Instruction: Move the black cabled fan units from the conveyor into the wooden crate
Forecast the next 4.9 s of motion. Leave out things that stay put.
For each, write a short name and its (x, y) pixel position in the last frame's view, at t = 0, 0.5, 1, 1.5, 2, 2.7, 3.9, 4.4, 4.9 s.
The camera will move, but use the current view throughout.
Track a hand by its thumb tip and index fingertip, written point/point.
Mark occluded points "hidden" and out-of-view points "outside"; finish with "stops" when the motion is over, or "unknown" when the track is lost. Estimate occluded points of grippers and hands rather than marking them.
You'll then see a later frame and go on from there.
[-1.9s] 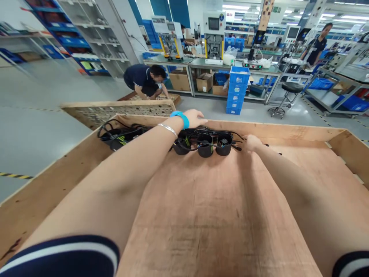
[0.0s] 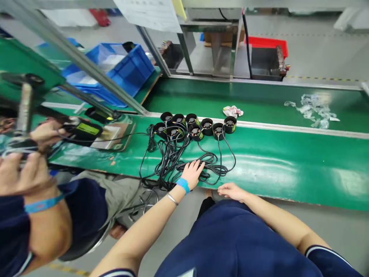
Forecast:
pair of black cabled fan units: (224, 128) (223, 129) (222, 129) (225, 129) (229, 131) (226, 136) (226, 139) hidden hidden
left hand: (196, 179)/(204, 164) (216, 174)/(216, 170) unknown
right hand: (216, 192)/(217, 192) (201, 187)/(213, 170) (230, 190)/(229, 187) (247, 177)/(247, 179) (266, 177)/(263, 167) (266, 177)/(261, 168) (259, 184)/(259, 174) unknown

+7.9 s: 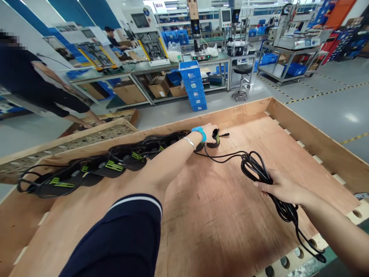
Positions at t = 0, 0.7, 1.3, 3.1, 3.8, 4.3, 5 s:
pair of black cabled fan units: (210, 140) (195, 141) (195, 138) hidden hidden hidden hidden
left hand: (216, 143)/(217, 128) (259, 177)/(270, 162) (192, 113)/(190, 96) unknown
right hand: (254, 184)/(256, 181) (252, 193)/(250, 186) (251, 116)/(254, 120) unknown

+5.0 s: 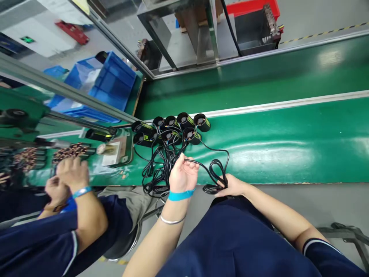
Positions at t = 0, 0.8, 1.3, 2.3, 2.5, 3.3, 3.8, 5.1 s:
pair of black cabled fan units: (197, 129) (210, 125) (215, 125) (217, 126) (217, 125) (204, 122) (196, 123) (204, 130)
left hand: (184, 152)/(185, 162) (208, 126)/(201, 112) (210, 128)/(198, 114) (208, 127)/(201, 115) (207, 132)/(199, 114) (196, 137)/(194, 117) (201, 135)/(198, 122) (198, 145)/(193, 132)
right hand: (216, 198)/(227, 186) (228, 185)/(234, 183) (229, 180)/(234, 180) (232, 179)/(238, 178) (232, 179)/(236, 178) (245, 175)/(251, 177) (248, 170)/(257, 174) (248, 164)/(254, 166)

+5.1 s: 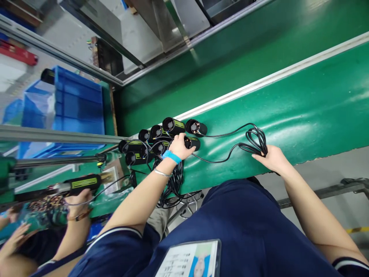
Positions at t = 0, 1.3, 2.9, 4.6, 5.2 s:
pair of black cabled fan units: (194, 135) (189, 144) (197, 137) hidden hidden
left hand: (195, 148)/(186, 136) (198, 162)/(185, 153) (200, 144)/(195, 136) unknown
right hand: (254, 156)/(260, 156) (237, 143)/(245, 127) (259, 145)/(263, 134) unknown

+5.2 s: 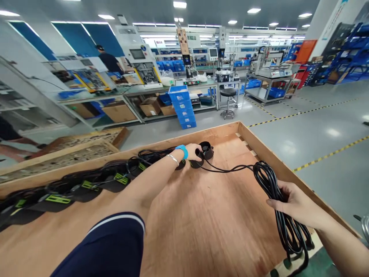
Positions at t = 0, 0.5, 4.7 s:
pair of black cabled fan units: (201, 155) (200, 154) (186, 151)
left hand: (201, 160)/(202, 152) (199, 159)/(201, 151) (115, 137)/(115, 137)
right hand: (266, 203)/(265, 198) (256, 200)/(256, 195) (179, 115)/(175, 112)

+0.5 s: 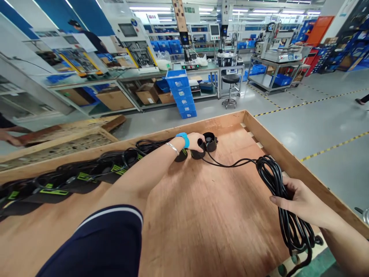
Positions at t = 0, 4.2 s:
pair of black cabled fan units: (204, 146) (188, 143)
left hand: (203, 152)/(204, 143) (104, 126)/(105, 125)
right hand: (271, 201)/(269, 194) (179, 100)/(174, 97)

